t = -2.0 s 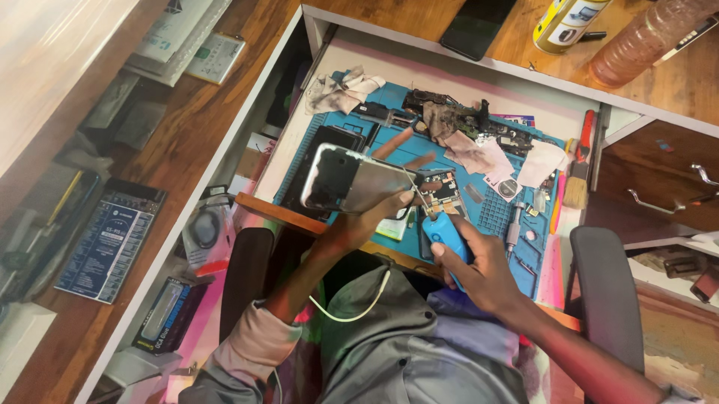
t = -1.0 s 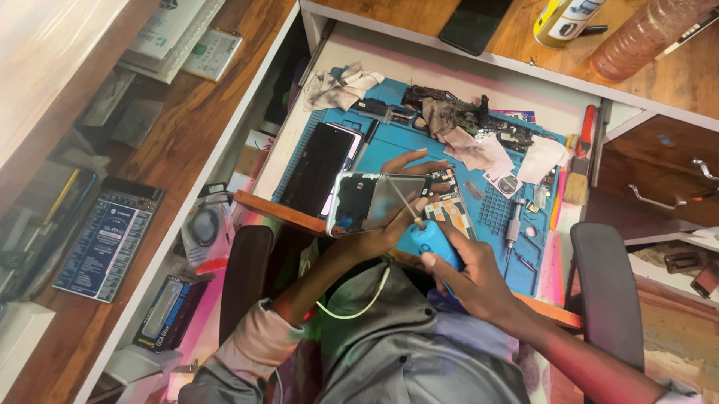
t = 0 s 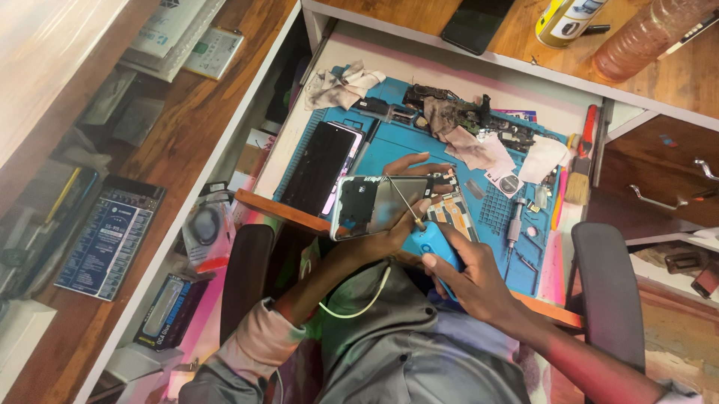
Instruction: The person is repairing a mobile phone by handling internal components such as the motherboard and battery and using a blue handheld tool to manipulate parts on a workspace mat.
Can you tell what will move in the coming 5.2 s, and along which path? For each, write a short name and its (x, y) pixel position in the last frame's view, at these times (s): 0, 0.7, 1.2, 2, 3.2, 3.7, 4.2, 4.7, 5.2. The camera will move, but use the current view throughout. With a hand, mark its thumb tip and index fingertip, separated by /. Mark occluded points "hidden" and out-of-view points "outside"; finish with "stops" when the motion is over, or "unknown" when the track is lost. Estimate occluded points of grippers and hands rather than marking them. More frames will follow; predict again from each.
black and silver phone frame: (383, 205) (383, 203) (377, 200) (380, 198) (360, 190) (350, 171) (347, 171) (335, 175) (270, 149)
blue rotary tool with metal rod: (433, 250) (432, 252) (440, 252) (437, 251) (442, 250) (440, 253) (437, 255) (428, 256) (435, 278)
left hand: (429, 199)/(426, 153) (427, 204)/(425, 154) (425, 202)/(424, 152) (425, 208)/(434, 172) (412, 198)/(415, 156) (395, 183)/(402, 178) (393, 181)/(399, 175) (377, 176)/(380, 170) (323, 151)/(324, 138)
right hand: (425, 257)/(420, 233) (423, 259)/(419, 232) (430, 256)/(424, 233) (427, 260)/(424, 233) (432, 249)/(426, 236) (429, 252)/(426, 244) (427, 251)/(420, 240) (422, 249)/(410, 242) (433, 251)/(403, 271)

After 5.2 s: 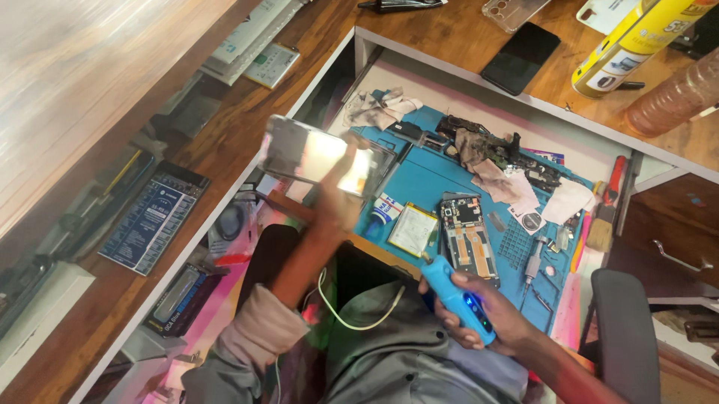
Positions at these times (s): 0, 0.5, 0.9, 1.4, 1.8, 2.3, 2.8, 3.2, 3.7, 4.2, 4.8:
black and silver phone frame: (318, 156) (390, 191) (423, 207) (439, 230) (437, 225) (438, 235) (434, 231) (428, 226) (426, 231) (419, 237) (400, 247)
blue rotary tool with metal rod: (457, 297) (481, 280) (509, 250) (500, 278) (518, 270) (628, 252) (515, 249) (488, 265) (486, 260) (481, 265) (501, 260)
left hand: (366, 163)/(369, 151) (431, 201)/(437, 205) (452, 236)/(452, 232) (454, 267)/(456, 255) (460, 252)/(469, 248) (460, 248)/(474, 238) (417, 183)/(460, 171) (413, 178)/(452, 165) (411, 180)/(455, 171) (420, 189)/(455, 189) (425, 220)/(460, 242)
right hand: (459, 271)/(426, 287) (488, 259)/(451, 263) (480, 256)/(500, 233) (471, 269)/(482, 260) (489, 258)/(505, 250) (699, 223)/(668, 228) (499, 254)/(507, 213) (477, 280)/(476, 229) (474, 275)/(477, 223) (475, 284)/(469, 230) (491, 282)/(482, 232)

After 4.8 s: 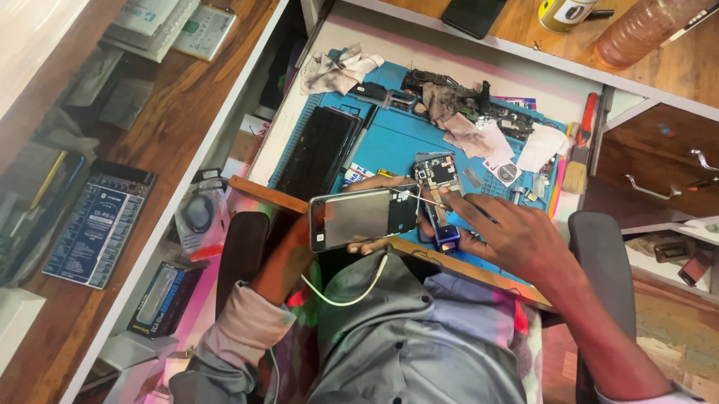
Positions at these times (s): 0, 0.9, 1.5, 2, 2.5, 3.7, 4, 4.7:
black and silver phone frame: (364, 218) (369, 223) (364, 218) (370, 222) (369, 225) (369, 228) (371, 230) (378, 221)
blue rotary tool with metal rod: (470, 218) (454, 228) (468, 223) (458, 227) (458, 229) (455, 234) (442, 242) (438, 251)
left hand: (386, 186)/(426, 204) (350, 207)/(419, 199) (368, 214)/(420, 196) (374, 206)/(420, 187) (375, 212)/(417, 188) (403, 198)/(429, 207) (400, 201)/(430, 208) (398, 165)/(427, 163)
right hand: (461, 241)/(447, 192) (452, 246)/(434, 202) (468, 237)/(444, 198) (455, 247)/(435, 198) (455, 248)/(433, 202) (454, 247)/(431, 207) (437, 258)/(419, 211) (428, 265)/(419, 213)

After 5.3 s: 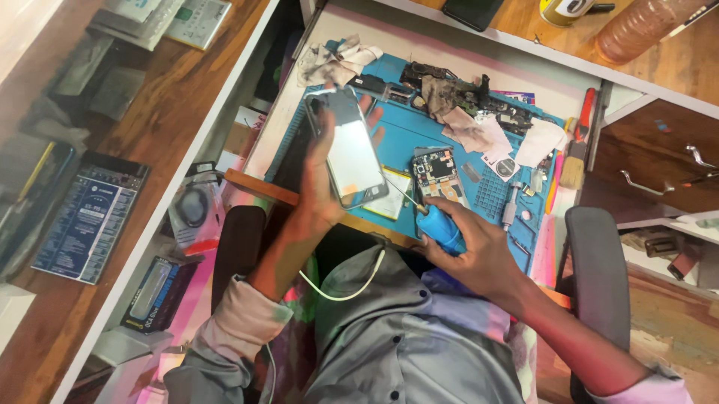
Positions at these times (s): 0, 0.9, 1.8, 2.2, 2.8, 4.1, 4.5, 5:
black and silver phone frame: (347, 148) (347, 144) (333, 139) (328, 138) (325, 144) (342, 150) (360, 155) (383, 171)
blue rotary tool with metal rod: (442, 230) (431, 233) (445, 225) (447, 223) (447, 228) (446, 237) (448, 232) (461, 225)
left hand: (326, 119)/(333, 85) (304, 118)/(324, 78) (287, 116)/(335, 87) (281, 126)/(320, 88) (292, 138)/(348, 109) (347, 144)/(371, 126) (379, 147)/(383, 115) (400, 160)/(410, 139)
right hand: (426, 239)/(432, 199) (423, 251)/(419, 199) (433, 240)/(436, 189) (437, 239)/(436, 187) (433, 242)/(437, 187) (429, 245)/(430, 205) (431, 241)/(433, 201) (444, 227)/(448, 192)

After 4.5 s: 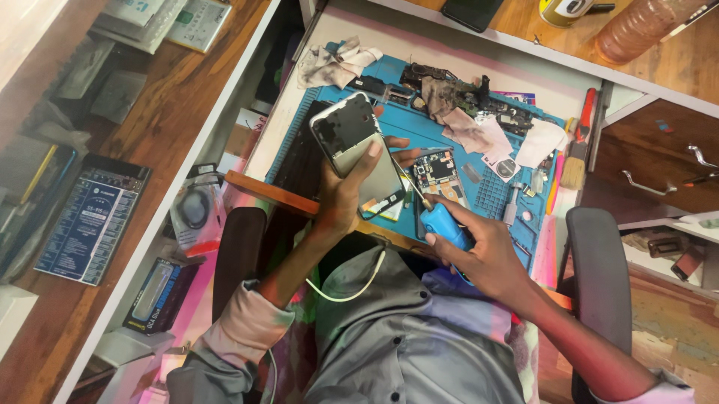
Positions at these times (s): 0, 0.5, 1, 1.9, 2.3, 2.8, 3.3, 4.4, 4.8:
black and silver phone frame: (357, 156) (381, 171) (394, 183) (396, 183) (394, 184) (394, 183) (396, 186) stops
blue rotary tool with metal rod: (446, 231) (459, 224) stops
left hand: (376, 147)/(379, 116) (397, 160)/(407, 139) (408, 171)/(410, 121) (408, 175)/(413, 129) (408, 174)/(412, 125) (406, 171)/(415, 141) (409, 177)/(415, 136) (409, 179)/(417, 145) (411, 179)/(426, 166)
right hand: (429, 240)/(431, 201) (442, 227)/(446, 191) (445, 220)/(450, 184) (445, 220)/(450, 182) (445, 220)/(451, 183) (446, 219)/(452, 182) (446, 220)/(452, 182) (445, 221)/(449, 183) (444, 221)/(447, 178)

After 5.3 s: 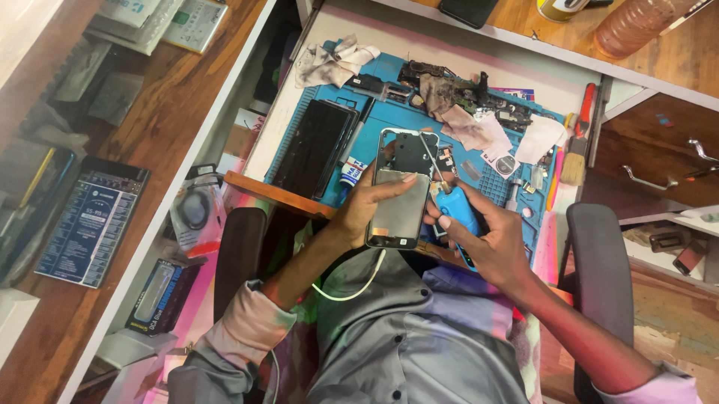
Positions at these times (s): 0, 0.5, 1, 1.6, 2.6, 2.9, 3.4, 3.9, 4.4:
left hand: (410, 181)/(423, 164) (413, 181)/(425, 157) (413, 179)/(422, 161) (415, 179)/(420, 140) (411, 180)/(412, 147) (409, 176)/(406, 129) (354, 143)/(400, 114) (361, 144)/(406, 118) (379, 150)/(424, 134)

